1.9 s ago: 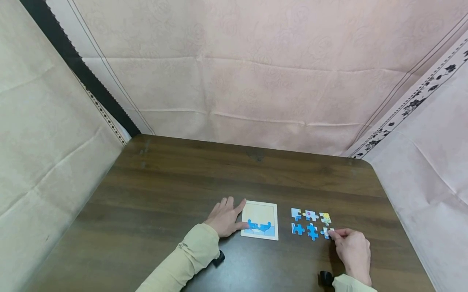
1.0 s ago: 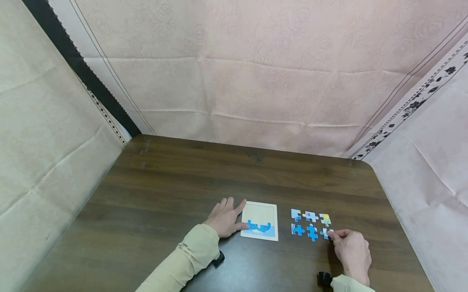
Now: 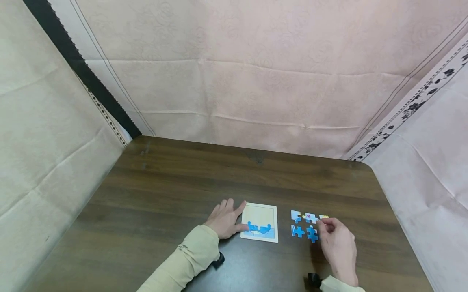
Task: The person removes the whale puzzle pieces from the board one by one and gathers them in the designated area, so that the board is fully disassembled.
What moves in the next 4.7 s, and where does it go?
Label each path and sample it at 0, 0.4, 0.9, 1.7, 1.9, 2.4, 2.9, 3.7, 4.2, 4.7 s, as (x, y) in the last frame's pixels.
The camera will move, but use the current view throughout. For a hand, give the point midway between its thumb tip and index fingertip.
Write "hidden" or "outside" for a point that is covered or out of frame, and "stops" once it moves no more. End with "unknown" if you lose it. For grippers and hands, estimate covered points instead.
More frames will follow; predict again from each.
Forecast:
right hand: (317, 222) (273, 222) (250, 227) (246, 229) (246, 228) (245, 228) (245, 229) (249, 226) stops

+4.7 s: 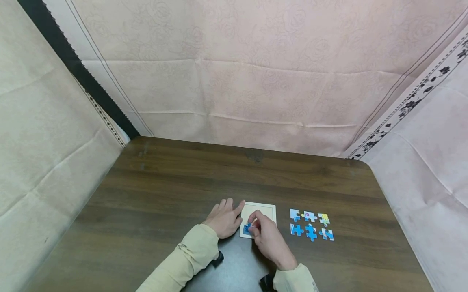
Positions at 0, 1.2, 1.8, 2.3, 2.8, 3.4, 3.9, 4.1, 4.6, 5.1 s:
blue whale puzzle corner piece: (248, 229) (283, 232) (300, 238) (300, 245) stops
right hand: (248, 225) (282, 228) (300, 237) (300, 243) stops

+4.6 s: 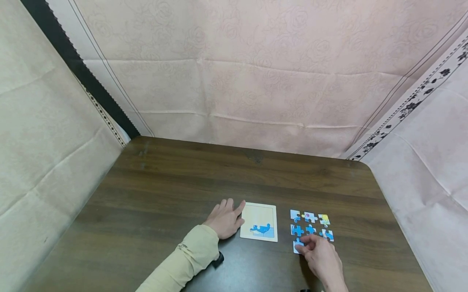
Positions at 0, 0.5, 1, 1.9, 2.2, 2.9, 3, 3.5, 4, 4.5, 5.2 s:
right hand: (297, 245) (297, 245) (297, 245) (296, 247) (294, 241) (254, 230) stops

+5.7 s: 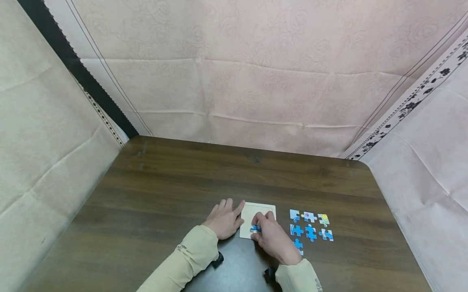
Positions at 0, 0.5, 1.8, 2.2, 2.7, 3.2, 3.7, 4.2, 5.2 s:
blue whale belly puzzle edge piece: (257, 230) (257, 229) (261, 221) (262, 222) (304, 230) (319, 247) (317, 247) stops
right hand: (251, 231) (251, 231) (255, 222) (256, 222) (298, 228) (314, 247) (311, 246) (309, 247) (309, 249)

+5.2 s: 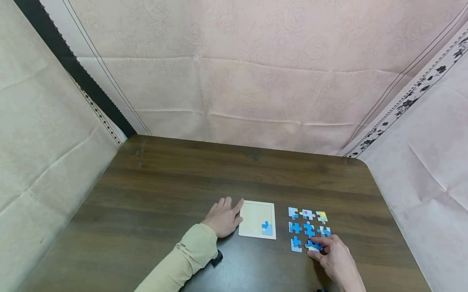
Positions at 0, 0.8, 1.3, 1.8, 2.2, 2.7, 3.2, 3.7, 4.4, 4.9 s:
right hand: (308, 246) (308, 245) (309, 246) (308, 236) (289, 230) (266, 227) stops

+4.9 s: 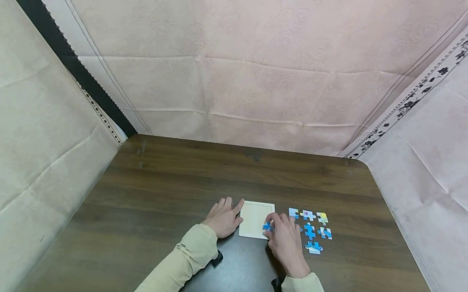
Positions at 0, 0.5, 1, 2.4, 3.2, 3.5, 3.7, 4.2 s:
blue whale puzzle corner piece: (267, 228) (267, 229) (274, 228) (330, 249) (329, 249) (329, 249) (329, 249) hidden
right hand: (263, 228) (263, 229) (275, 227) (332, 247) stops

